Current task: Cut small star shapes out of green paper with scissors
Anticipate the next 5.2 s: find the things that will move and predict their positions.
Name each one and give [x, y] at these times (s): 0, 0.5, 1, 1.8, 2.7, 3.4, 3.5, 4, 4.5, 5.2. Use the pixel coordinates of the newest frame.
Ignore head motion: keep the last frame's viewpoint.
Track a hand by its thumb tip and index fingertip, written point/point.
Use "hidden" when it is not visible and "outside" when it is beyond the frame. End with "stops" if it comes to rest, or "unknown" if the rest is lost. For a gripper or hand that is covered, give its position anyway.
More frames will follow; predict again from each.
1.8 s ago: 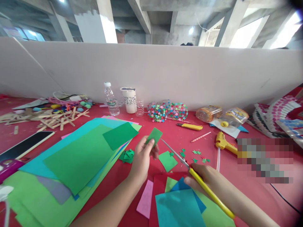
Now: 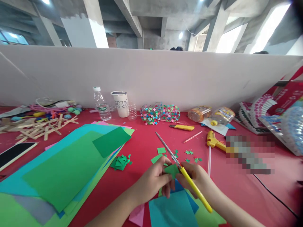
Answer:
yellow-handled scissors: [182, 170] [184, 169] [183, 176] [184, 177] [186, 177] [191, 168] [193, 166] [190, 167] [185, 178] [186, 178]
small green paper piece: [171, 170] [152, 144] [152, 145] [152, 145] [155, 148] [174, 176] [175, 173] [167, 158] [153, 146] [152, 146]
left hand: [173, 175]/[173, 169] [154, 149]/[154, 156] [152, 149]/[154, 156] [153, 149]/[155, 156] [155, 152]/[156, 159] [178, 183]/[174, 189] [180, 180]/[177, 188] [167, 163]/[168, 171] [154, 151]/[156, 159] [154, 151]/[156, 159]
right hand: [177, 177]/[182, 181] [173, 177]/[187, 181] [174, 184]/[187, 191] [174, 177]/[183, 192] [171, 180]/[185, 190] [177, 173]/[185, 181] [178, 170]/[186, 180] [179, 172]/[186, 181] [174, 185]/[188, 194] [172, 181]/[185, 192]

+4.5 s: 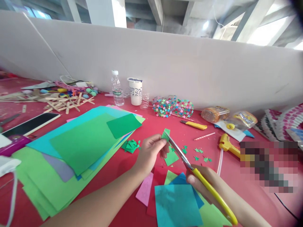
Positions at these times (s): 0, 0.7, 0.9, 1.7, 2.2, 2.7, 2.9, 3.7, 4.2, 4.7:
left hand: [167, 140]/[168, 148] [167, 140]/[168, 148] [167, 140]/[168, 147] [165, 140]/[166, 148] [164, 137]/[165, 145] [165, 139]/[166, 145] [166, 139]/[166, 146] [169, 141]/[168, 149] [168, 141]/[167, 150] [164, 136]/[165, 141]
right hand: [184, 175]/[195, 187] [181, 171]/[192, 185] [180, 172]/[193, 185] [182, 172]/[195, 182] [185, 171]/[190, 186] [191, 175]/[189, 189] [191, 173]/[189, 187] [185, 170]/[187, 187] [185, 170]/[189, 187] [179, 171]/[190, 184]

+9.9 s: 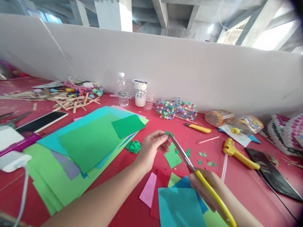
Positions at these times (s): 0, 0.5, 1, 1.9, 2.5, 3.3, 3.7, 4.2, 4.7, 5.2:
right hand: [185, 173]/[194, 188] [190, 174]/[193, 191] [190, 172]/[193, 191] [186, 174]/[196, 189] [190, 177]/[197, 192] [190, 175]/[197, 192] stops

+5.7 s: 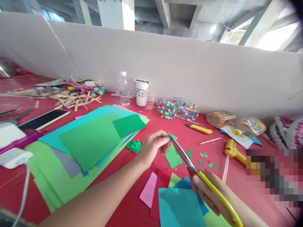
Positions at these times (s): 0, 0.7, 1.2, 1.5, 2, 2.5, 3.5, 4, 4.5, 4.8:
left hand: [169, 138]/[169, 145] [170, 139]/[169, 145] [170, 140]/[169, 145] [170, 140]/[168, 144] [170, 137]/[170, 142] [169, 135]/[168, 140] stops
right hand: [192, 174]/[195, 191] [189, 172]/[193, 193] [187, 173]/[196, 192] [188, 173]/[196, 192] [184, 173]/[196, 189] [185, 173]/[195, 189] [183, 173]/[194, 189] [183, 174]/[194, 190] [188, 175]/[194, 191] [185, 174]/[195, 191]

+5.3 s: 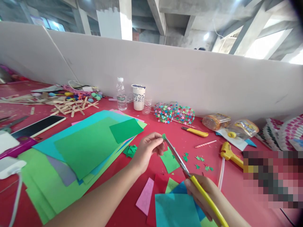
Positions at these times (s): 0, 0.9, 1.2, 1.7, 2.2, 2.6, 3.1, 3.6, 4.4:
right hand: [179, 176]/[189, 193] [183, 177]/[190, 196] [185, 177]/[189, 196] [183, 178]/[192, 197] [185, 178]/[192, 197] [184, 177]/[189, 196] [184, 178]/[188, 197] [185, 179]/[192, 198] [182, 177]/[190, 197]

